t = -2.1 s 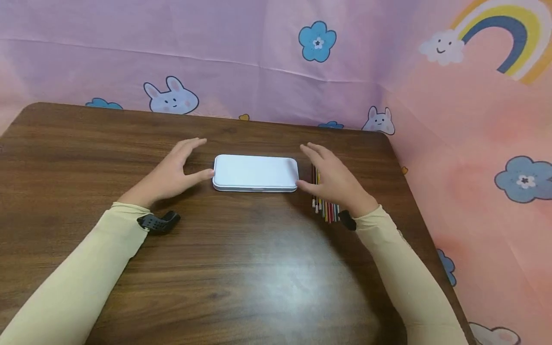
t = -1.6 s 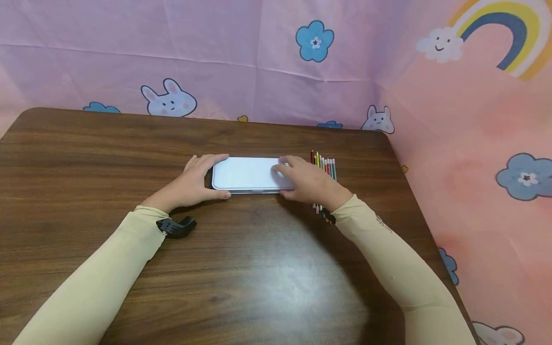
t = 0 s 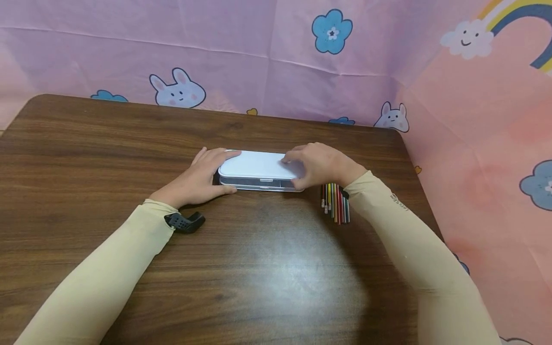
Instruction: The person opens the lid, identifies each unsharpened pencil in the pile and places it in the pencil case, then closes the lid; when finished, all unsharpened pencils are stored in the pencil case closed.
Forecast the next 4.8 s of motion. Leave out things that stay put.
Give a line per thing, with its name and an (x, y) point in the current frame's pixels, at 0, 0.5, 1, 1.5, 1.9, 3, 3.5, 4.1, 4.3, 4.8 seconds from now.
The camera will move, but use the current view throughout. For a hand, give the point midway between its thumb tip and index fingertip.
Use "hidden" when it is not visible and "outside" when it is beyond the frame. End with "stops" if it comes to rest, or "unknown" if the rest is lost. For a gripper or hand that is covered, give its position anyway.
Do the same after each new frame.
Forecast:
white pencil case: (261, 171) (264, 170) (265, 166) (265, 155) stops
green striped pencil: (348, 207) (348, 207) (348, 207) (348, 207) (348, 207) (348, 207) (350, 187) (358, 188) (363, 187) (367, 186)
right hand: (278, 174) (281, 170) (290, 147) (297, 126) (292, 130) (336, 165) (339, 183) (350, 192) (357, 192) (363, 191)

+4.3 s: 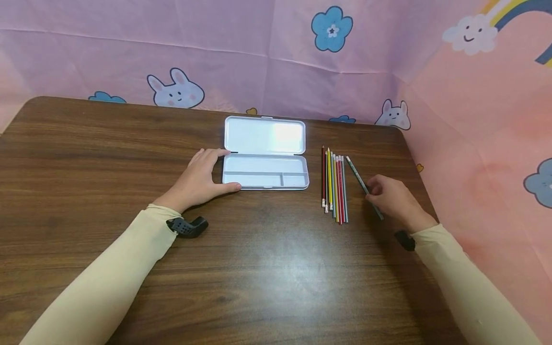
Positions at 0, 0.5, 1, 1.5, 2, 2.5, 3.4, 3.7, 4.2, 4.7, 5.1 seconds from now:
green striped pencil: (365, 188) (369, 187) (349, 162) (296, 156) (263, 163) (262, 167) stops
right hand: (358, 192) (364, 191) (350, 173) (301, 164) (268, 166) (264, 166) (262, 169) (263, 169) (311, 160) (336, 179) (338, 179)

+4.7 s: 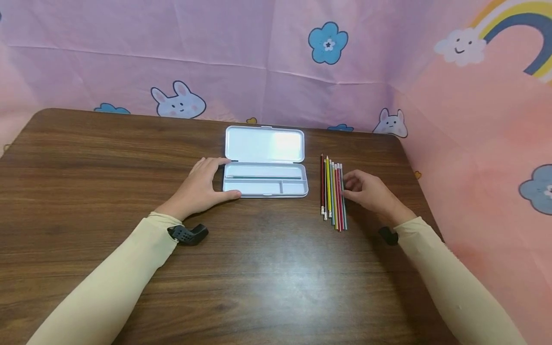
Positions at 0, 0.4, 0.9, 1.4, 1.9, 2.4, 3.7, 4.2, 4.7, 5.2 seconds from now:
green striped pencil: (344, 196) (344, 196) (350, 196) (357, 198) (363, 195) (362, 194) (278, 165) (264, 172) (260, 174) (261, 176)
right hand: (334, 186) (336, 186) (341, 192) (350, 196) (355, 199) (357, 198) (278, 170) (263, 173) stops

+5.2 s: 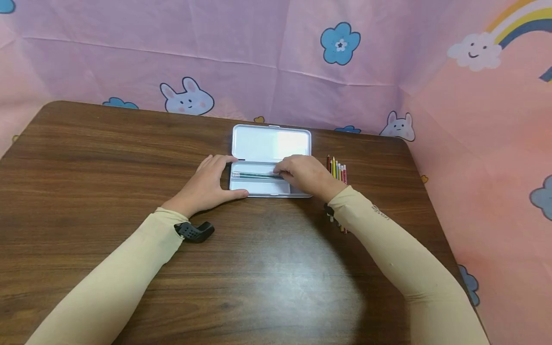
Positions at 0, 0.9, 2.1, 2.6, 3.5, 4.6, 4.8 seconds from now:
red striped pencil: (345, 175) (347, 198) (369, 193) (369, 179) (349, 172) (283, 167) (276, 168)
right hand: (269, 174) (337, 186) (358, 191) (362, 182) (343, 175) (278, 167) (270, 168)

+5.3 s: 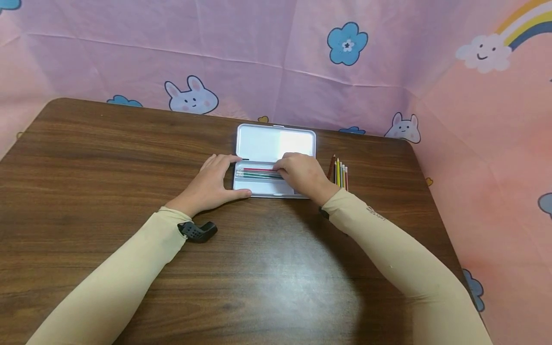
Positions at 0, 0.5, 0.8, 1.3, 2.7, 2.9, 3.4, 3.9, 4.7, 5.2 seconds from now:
red striped pencil: (347, 179) (347, 179) (347, 179) (347, 179) (354, 198) (354, 199) (359, 199) (368, 194) (346, 169) (313, 166)
right hand: (267, 170) (266, 172) (268, 171) (319, 164) (346, 190) (346, 196) (351, 203) (360, 200) (344, 175) (315, 173)

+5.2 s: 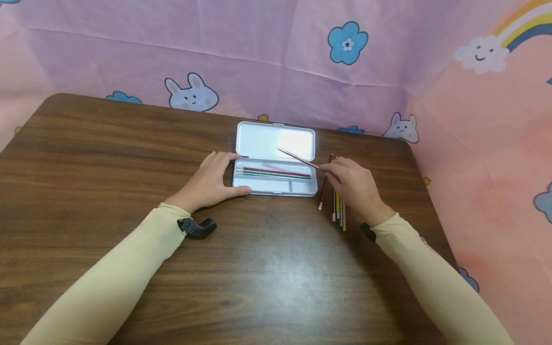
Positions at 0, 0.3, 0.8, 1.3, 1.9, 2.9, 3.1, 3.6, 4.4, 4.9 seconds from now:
red striped pencil: (312, 165) (287, 166) (273, 168) stops
yellow striped pencil: (343, 213) (343, 213) (343, 213) (343, 213) (343, 213) (344, 197) (349, 198) (351, 198) (367, 193) (370, 176)
right hand: (314, 171) (289, 171) (276, 169) (274, 170) (316, 166) (339, 190) (340, 190) (341, 194) (359, 197) (365, 182)

